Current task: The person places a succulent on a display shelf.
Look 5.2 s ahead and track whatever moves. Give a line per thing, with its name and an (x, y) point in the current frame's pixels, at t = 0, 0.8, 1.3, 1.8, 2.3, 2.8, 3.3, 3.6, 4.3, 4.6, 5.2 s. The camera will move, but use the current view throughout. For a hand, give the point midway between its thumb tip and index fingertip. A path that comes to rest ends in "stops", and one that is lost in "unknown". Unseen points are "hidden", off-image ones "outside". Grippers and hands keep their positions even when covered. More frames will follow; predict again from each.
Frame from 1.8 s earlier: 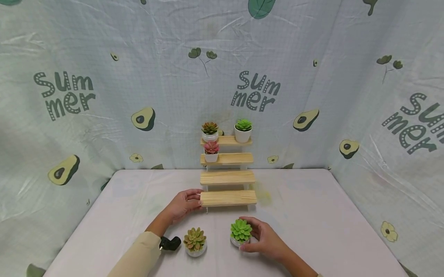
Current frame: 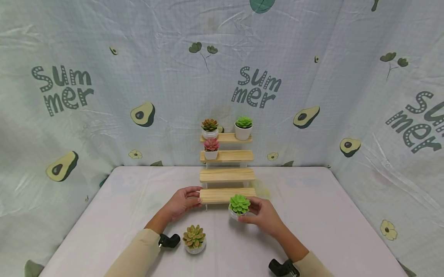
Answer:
bright green succulent in round white pot: (239, 207) (243, 183) (245, 164) (246, 154) (245, 147) stops
right hand: (235, 208) (239, 184) (242, 166) (242, 156) (242, 149) (242, 150) (243, 151) (244, 151) (243, 170) (237, 184) (218, 217)

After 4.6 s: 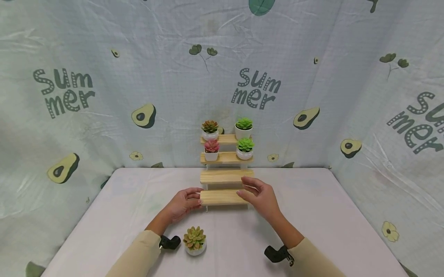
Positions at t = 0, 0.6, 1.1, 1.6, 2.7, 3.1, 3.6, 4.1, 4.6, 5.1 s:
olive-yellow succulent in round white pot: (195, 241) (195, 241) (195, 241) (195, 240) (201, 235) (206, 227) (211, 206) (212, 189) (213, 177) (213, 171)
right hand: (237, 186) (218, 218) (201, 236) (191, 237) (195, 235) (199, 226) (205, 206) (206, 188) (209, 176) (208, 170)

